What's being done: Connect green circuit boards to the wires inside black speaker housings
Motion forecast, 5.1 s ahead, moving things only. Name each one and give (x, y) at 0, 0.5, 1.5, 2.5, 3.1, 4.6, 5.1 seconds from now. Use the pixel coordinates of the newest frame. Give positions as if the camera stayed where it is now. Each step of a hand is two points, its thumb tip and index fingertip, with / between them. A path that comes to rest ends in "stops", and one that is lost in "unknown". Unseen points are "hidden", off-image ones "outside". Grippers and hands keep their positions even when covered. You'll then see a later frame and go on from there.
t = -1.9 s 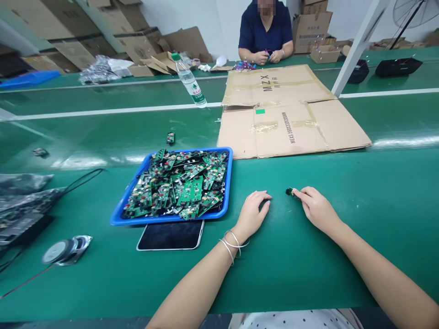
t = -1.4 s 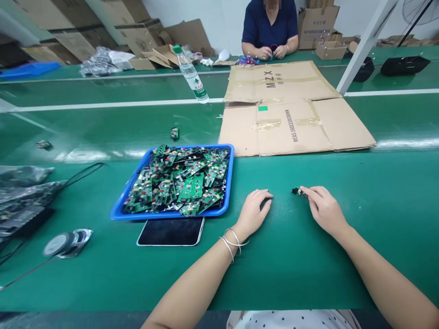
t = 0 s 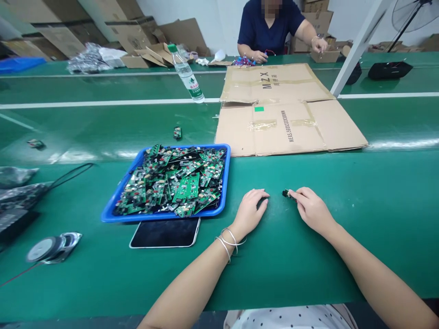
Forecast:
small green circuit board: (288, 194) (305, 189) (307, 199) (283, 201) (314, 197) (306, 184) (306, 182)
small green circuit board: (178, 133) (178, 133) (178, 133) (178, 133) (178, 133) hidden (228, 97)
right hand: (299, 199)/(287, 193) (319, 194)/(307, 188) (319, 198)/(305, 198) (295, 203)/(284, 199) (322, 198)/(312, 196) (311, 185)/(307, 180) (312, 183)/(303, 181)

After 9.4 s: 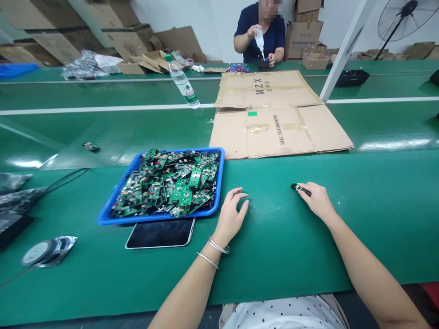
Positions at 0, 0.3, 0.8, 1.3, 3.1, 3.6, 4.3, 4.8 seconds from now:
small green circuit board: (300, 188) (300, 189) (302, 187) (300, 189) (308, 174) (309, 174) (350, 169) (328, 182)
black speaker housing: (264, 64) (264, 64) (264, 64) (264, 64) (264, 64) (252, 105) (287, 190) (309, 209)
right hand: (299, 188)/(294, 187) (300, 189)/(294, 188) (301, 188)/(297, 186) (299, 188)/(295, 187) (310, 175)/(304, 175) (311, 174)/(305, 171) (347, 170)/(345, 169) (331, 186)/(327, 180)

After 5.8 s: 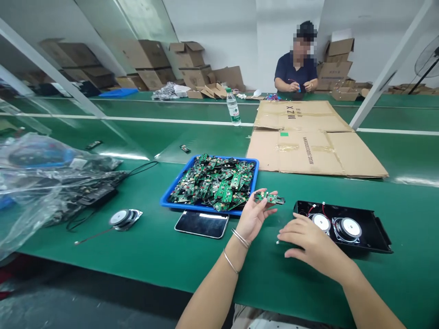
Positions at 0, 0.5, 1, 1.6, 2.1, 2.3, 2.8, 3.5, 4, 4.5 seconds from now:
small green circuit board: (270, 198) (277, 202) (285, 201) (295, 211) (294, 214) (296, 216) (295, 219) (296, 225) (314, 268) (306, 252)
left hand: (268, 199)/(265, 191) (271, 202)/(270, 199) (280, 209)/(283, 201) (290, 217)/(297, 208) (295, 227)/(299, 215) (296, 230)/(299, 216) (295, 240)/(299, 227) (296, 239)/(299, 219) (309, 274)/(309, 259) (307, 254)/(300, 247)
right hand: (285, 245)/(279, 238) (320, 207)/(318, 203) (326, 206)/(324, 204) (307, 218)/(302, 218) (305, 225)/(300, 221) (305, 225)/(300, 220) (303, 227)/(298, 227) (319, 218)/(310, 212) (317, 212)/(308, 202) (351, 215)/(345, 209)

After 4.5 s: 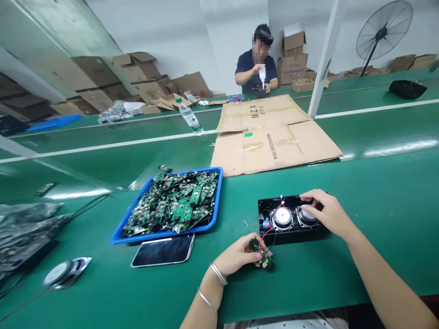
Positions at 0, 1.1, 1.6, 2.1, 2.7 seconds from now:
small green circuit board: (263, 255) (240, 226) (308, 210) (429, 178) (430, 176)
black speaker housing: (295, 217) (292, 215) (357, 198) outside outside
left hand: (266, 257)/(263, 250) (238, 223)/(239, 217) unknown
right hand: (302, 205)/(299, 200) (296, 226)/(294, 204) (354, 215)/(357, 189) outside (280, 185)/(280, 178)

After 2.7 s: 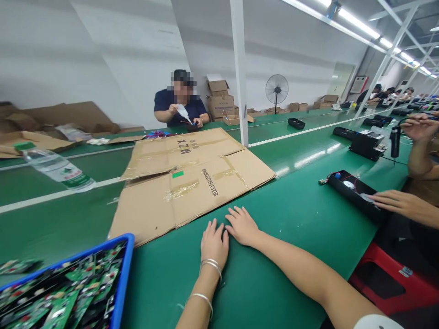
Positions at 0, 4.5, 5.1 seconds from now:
right hand: (225, 228)/(225, 218) (246, 203)/(247, 192) (266, 191)/(267, 187)

